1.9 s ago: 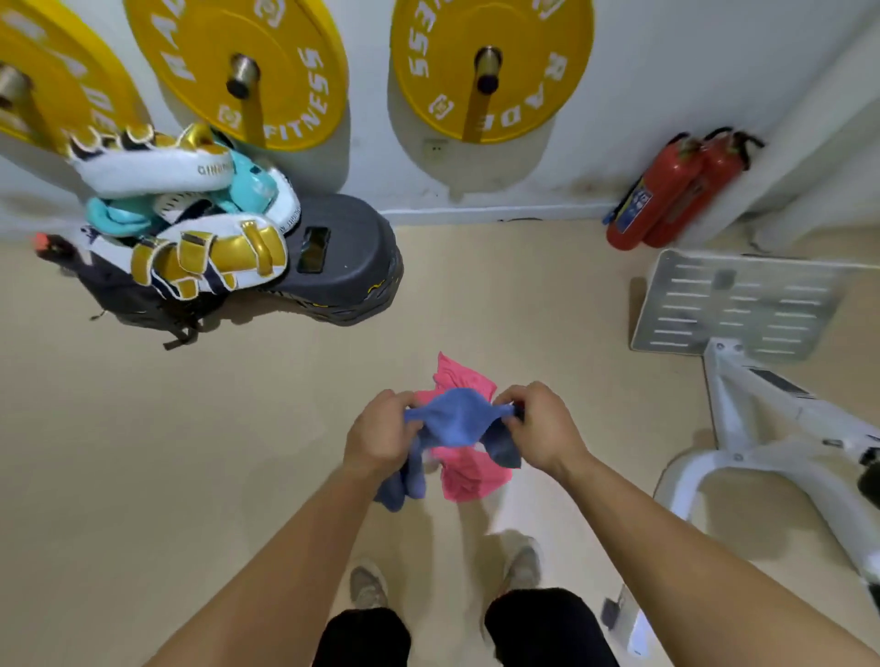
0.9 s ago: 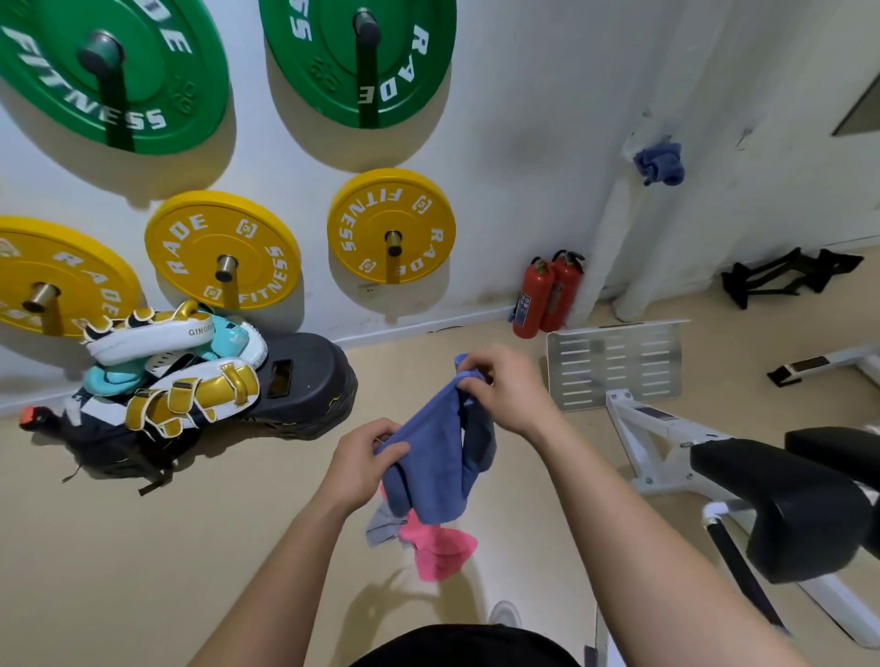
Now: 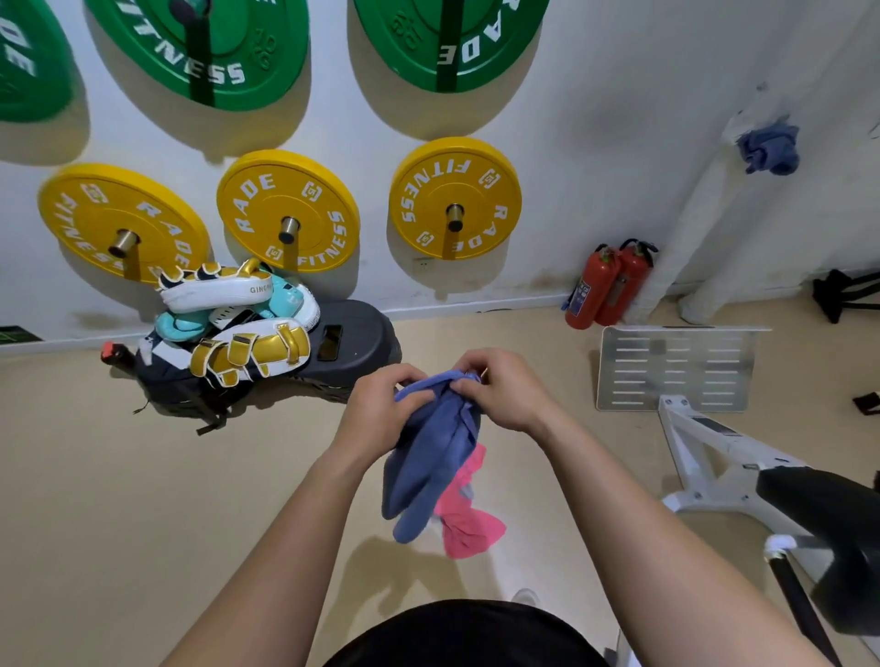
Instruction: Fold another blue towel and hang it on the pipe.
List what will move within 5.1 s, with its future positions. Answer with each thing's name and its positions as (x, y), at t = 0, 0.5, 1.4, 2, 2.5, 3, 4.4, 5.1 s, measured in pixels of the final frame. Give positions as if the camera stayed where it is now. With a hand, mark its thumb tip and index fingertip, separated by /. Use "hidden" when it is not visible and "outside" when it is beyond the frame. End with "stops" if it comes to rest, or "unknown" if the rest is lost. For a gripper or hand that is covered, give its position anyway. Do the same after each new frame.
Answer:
blue towel: (430, 451) (470, 397) (449, 440) (446, 467) (451, 460) (424, 443) (380, 404) (415, 421)
left hand: (428, 394)/(431, 390) (376, 394)/(381, 395) (435, 398)/(446, 386) (432, 400)/(450, 393) (445, 403)/(449, 391) (416, 372)/(432, 376) (304, 341)/(315, 334) (308, 360)/(317, 355)
right hand: (458, 384)/(454, 387) (506, 367)/(501, 371) (452, 401)/(452, 388) (455, 393)/(456, 397) (456, 392)/(459, 396) (466, 405)/(469, 407) (484, 419)/(479, 421) (507, 388)/(499, 395)

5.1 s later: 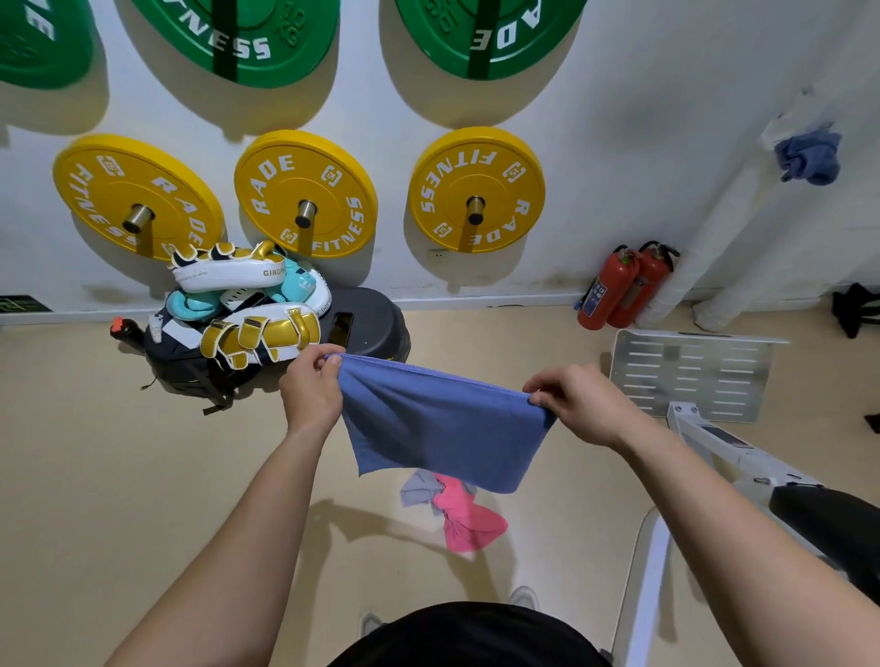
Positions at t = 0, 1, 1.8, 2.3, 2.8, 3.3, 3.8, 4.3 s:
blue towel: (440, 424) (468, 456) (444, 444) (420, 447) (420, 452) (438, 439) (481, 416) (458, 392)
left hand: (332, 355)/(341, 350) (449, 410)/(455, 405) (429, 411)/(436, 398) (394, 407)/(408, 397) (384, 388)/(395, 377) (387, 376)/(397, 372) (439, 371)/(419, 348) (436, 341)/(421, 334)
right hand: (536, 395)/(527, 402) (475, 419)/(480, 426) (458, 454)/(436, 417) (471, 455)/(460, 449) (483, 445)/(462, 452) (480, 413)/(483, 408) (503, 353)/(502, 359) (493, 350)/(485, 340)

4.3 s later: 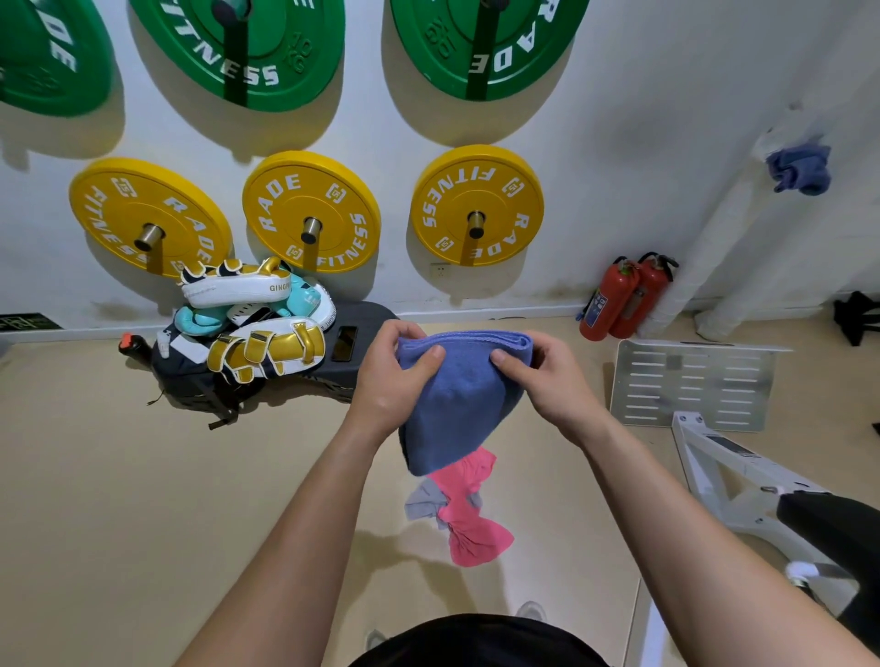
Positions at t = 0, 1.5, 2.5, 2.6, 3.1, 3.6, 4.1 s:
blue towel: (461, 396) (459, 396) (459, 396) (466, 405) (472, 410) (469, 396) (478, 414)
left hand: (438, 347)/(425, 340) (372, 360)/(375, 375) (368, 348)/(365, 358) (396, 355)/(394, 366) (463, 377)/(467, 379) stops
right hand: (494, 354)/(486, 345) (532, 366)/(534, 369) (543, 360)/(550, 381) (529, 362)/(536, 388) (480, 381)/(482, 399) (481, 412)/(450, 386) (494, 428)/(505, 419)

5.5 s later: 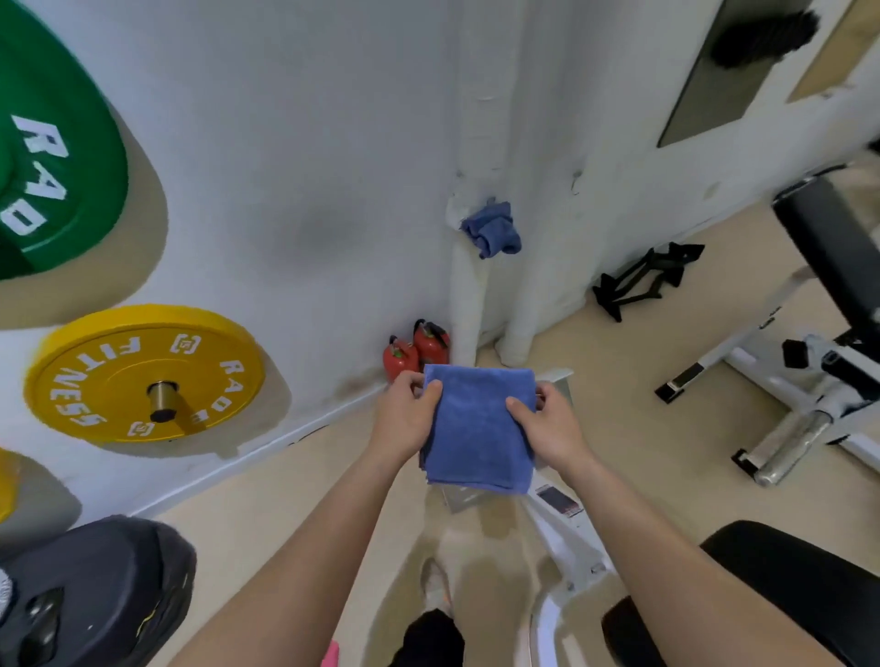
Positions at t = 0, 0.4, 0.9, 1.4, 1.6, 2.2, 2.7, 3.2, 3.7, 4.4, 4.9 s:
blue towel: (477, 426) (544, 265) (586, 190) (572, 205) (571, 208) (579, 195) (580, 198) (577, 196) (573, 201) (583, 190) (580, 178)
left hand: (437, 380)/(436, 389) (513, 243)/(512, 240) (563, 178)/(558, 177) (553, 194)/(552, 191) (556, 202)/(555, 198) (570, 183)/(569, 173) (576, 199)/(572, 187) (572, 196)/(568, 192) (563, 201)/(564, 196) (574, 176)/(574, 174) (559, 182)/(551, 173)
right hand: (508, 399)/(516, 393) (570, 246)/(578, 250) (605, 179)/(607, 179) (587, 196)/(588, 193) (585, 201)/(584, 199) (580, 185)/(586, 186) (586, 204)/(583, 185) (580, 205)/(583, 191) (585, 203)/(581, 190) (599, 184)/(591, 172) (595, 183)/(594, 177)

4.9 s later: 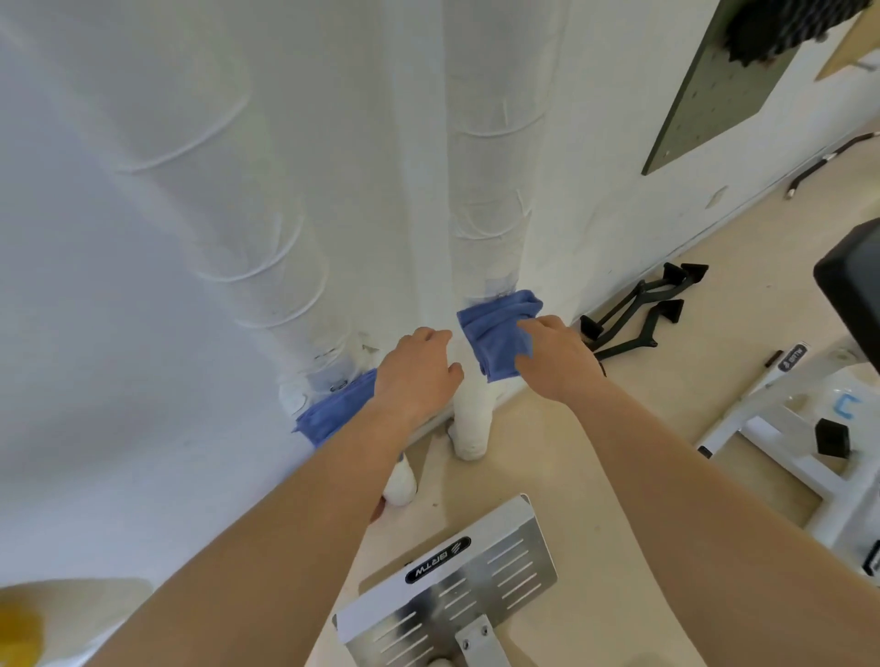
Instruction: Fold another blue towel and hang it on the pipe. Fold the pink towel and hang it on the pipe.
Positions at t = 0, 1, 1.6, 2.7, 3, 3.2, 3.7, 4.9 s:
left hand: (453, 359)/(444, 330) outside unknown
right hand: (522, 350)/(523, 325) outside unknown

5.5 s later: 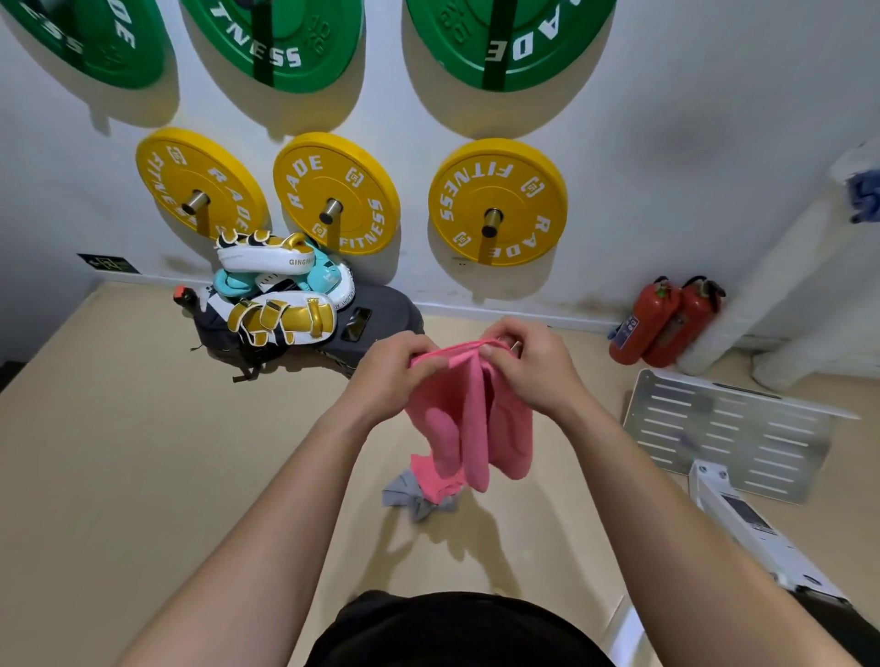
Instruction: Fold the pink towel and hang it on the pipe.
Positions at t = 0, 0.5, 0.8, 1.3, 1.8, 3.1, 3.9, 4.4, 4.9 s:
pink towel: (472, 410) (479, 367) (483, 403) (482, 436) (496, 439) (498, 439) (508, 394) (512, 391) (490, 388)
left hand: (445, 359)/(444, 366) (380, 350)/(387, 349) (428, 351)/(422, 352) (476, 380)/(478, 373) (476, 388)/(480, 378) (479, 390)/(483, 384) (397, 407)/(403, 397) (404, 372)/(403, 368) (397, 338)/(400, 346)
right hand: (485, 350)/(483, 350) (547, 312)/(545, 311) (529, 339)/(547, 344) (492, 378)/(478, 372) (493, 384)/(482, 381) (499, 361)/(491, 366) (589, 300)/(582, 303) (614, 309)/(608, 312) (592, 342)/(585, 349)

